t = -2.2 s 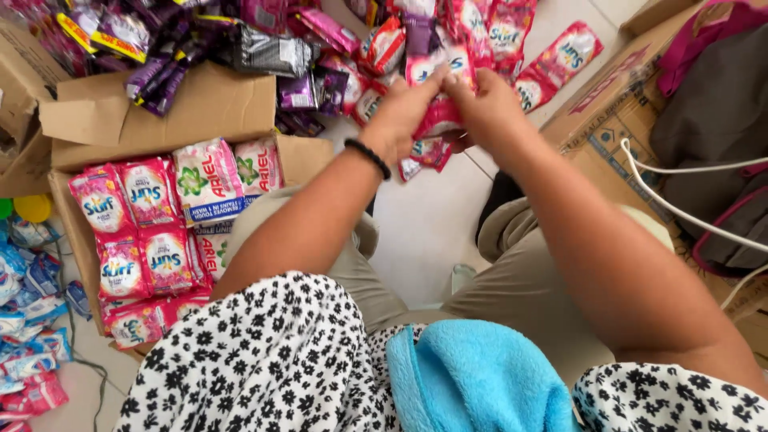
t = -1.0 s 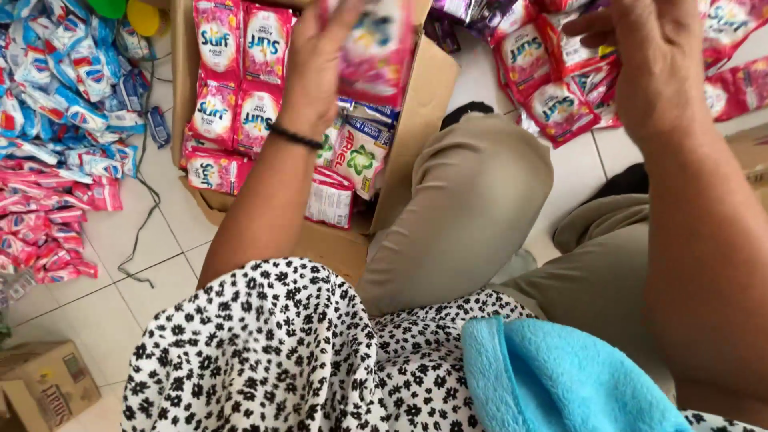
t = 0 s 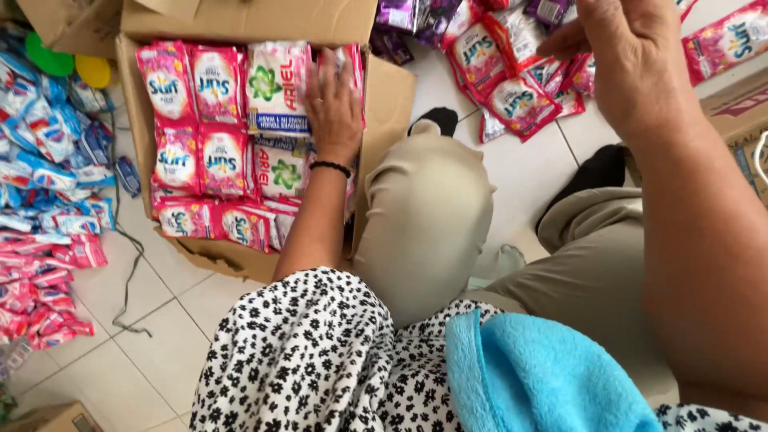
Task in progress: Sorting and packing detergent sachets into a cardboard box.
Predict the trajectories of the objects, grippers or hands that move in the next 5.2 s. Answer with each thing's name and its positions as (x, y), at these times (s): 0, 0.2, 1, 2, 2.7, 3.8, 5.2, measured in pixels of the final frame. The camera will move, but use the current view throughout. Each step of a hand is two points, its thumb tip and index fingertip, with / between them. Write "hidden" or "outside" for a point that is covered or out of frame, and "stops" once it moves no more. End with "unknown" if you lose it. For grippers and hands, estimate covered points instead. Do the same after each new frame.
folded stack of pink Surf sachets: (337, 78) (339, 81) (352, 63) stops
purple fabric conditioner sachet: (548, 11) (548, 11) (548, 11) outside hidden hidden hidden
strip of pink Surf sachets: outside outside outside outside outside (628, 18) outside
left hand: (354, 94)/(338, 63) (358, 103)/(354, 66) (462, 2)/outside outside outside (577, 49)/(570, 54) outside

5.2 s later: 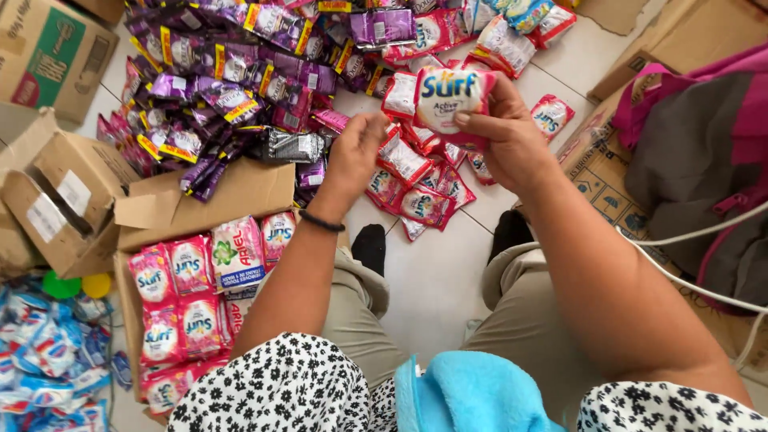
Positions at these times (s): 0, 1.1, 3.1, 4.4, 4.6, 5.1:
strip of pink Surf sachets: (452, 102) (421, 134) (522, 133) (426, 125) (419, 127) (414, 134)
left hand: (382, 120)/(387, 127) (401, 92)/(395, 101) (432, 195)/(438, 202) (381, 83)/(434, 72) (382, 111)/(432, 73) (390, 83)/(408, 67)
right hand: (459, 120)/(462, 80) (451, 102)/(459, 99) (564, 62)/(554, 59) (436, 125)/(441, 95) (432, 114)/(449, 70) (438, 116)/(453, 70)

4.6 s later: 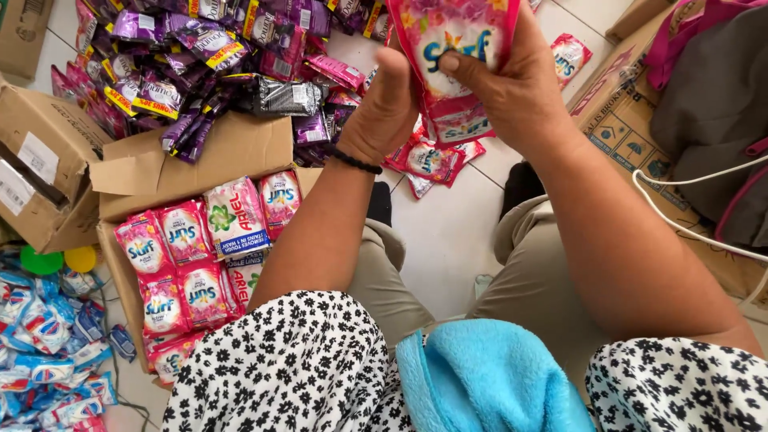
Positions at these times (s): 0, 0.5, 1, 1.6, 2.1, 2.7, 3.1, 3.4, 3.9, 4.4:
strip of pink Surf sachets: (456, 60) (442, 72) (424, 96) (401, 82) (447, 50) (441, 82) (289, 149) (209, 258) (249, 294) (253, 281)
left hand: (389, 55)/(444, 9) (395, 23)/(414, 5) (409, 39)/(400, 16) (373, 32)/(381, 31) (424, 34)/(423, 16) (442, 50)/(450, 35) (273, 117)/(270, 91) (171, 236)/(190, 220) (230, 273)/(221, 267) (289, 269)/(255, 254)
right hand: (446, 59)/(466, 3) (451, 62)/(467, 7) (433, 78)/(434, 60) (456, 66)/(455, 78) (487, 28)/outside (467, 53)/(457, 33) (355, 85)/(351, 89) (225, 232)/(234, 193) (275, 258)/(274, 237) (272, 268)/(274, 253)

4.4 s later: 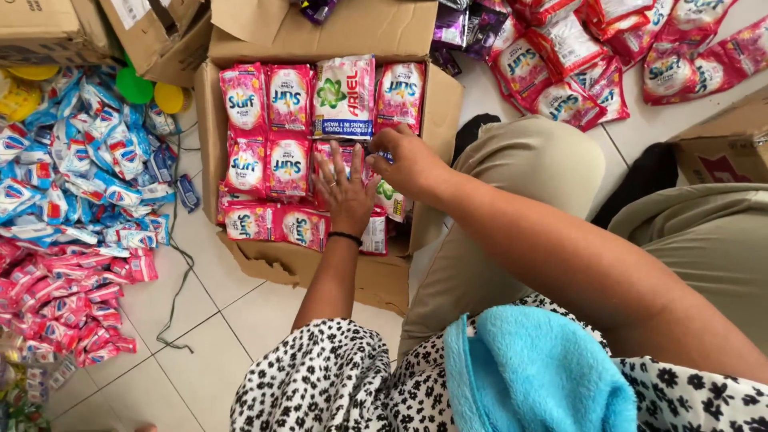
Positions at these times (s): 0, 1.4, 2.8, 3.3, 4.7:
strip of pink Surf sachets: (340, 172) (355, 147) stops
strip of pink Surf sachets: (704, 71) (704, 71) (723, 35) outside outside
left hand: (370, 174)/(346, 146) outside (690, 12)/(698, 3) outside outside
right hand: (371, 162)/(375, 148) outside outside (717, 41)/outside outside

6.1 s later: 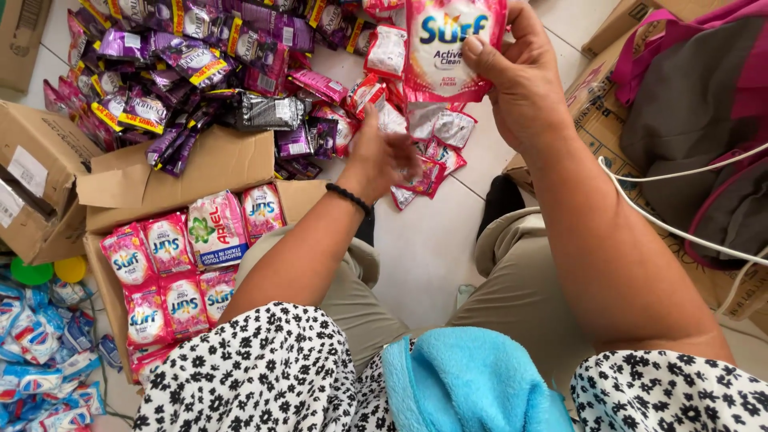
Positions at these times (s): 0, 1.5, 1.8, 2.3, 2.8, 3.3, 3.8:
strip of pink Surf sachets: (451, 50) (390, 103) (380, 104) (400, 102) (455, 55) (419, 98) (391, 88)
left hand: (367, 96)/(403, 130) (383, 67)/(386, 38) (335, 33)/(330, 50) (354, 40)/(356, 64) (372, 95)/(422, 132) (333, 46)/(412, 43) (372, 62)/(383, 55)
right hand: (465, 46)/(476, 14) (421, 118)/(408, 102) (419, 101)/(395, 102) (400, 119)/(405, 85) (472, 49)/(458, 17) (424, 124)/(424, 80) (470, 72)/(457, 60)

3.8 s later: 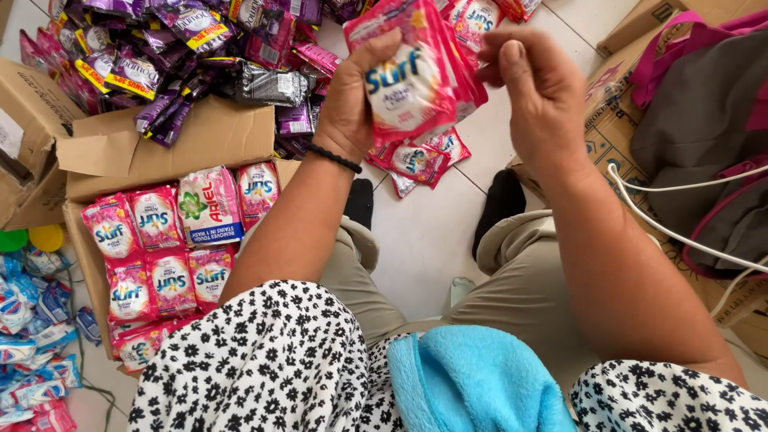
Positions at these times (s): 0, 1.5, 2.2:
strip of pink Surf sachets: (410, 72) (444, 112) (445, 81)
left hand: (394, 43)/(405, 36) (447, 73)/(440, 59) (441, 60)/(436, 41)
right hand: (496, 62)/(482, 48) (485, 61)/(455, 62) (450, 92)/(465, 51)

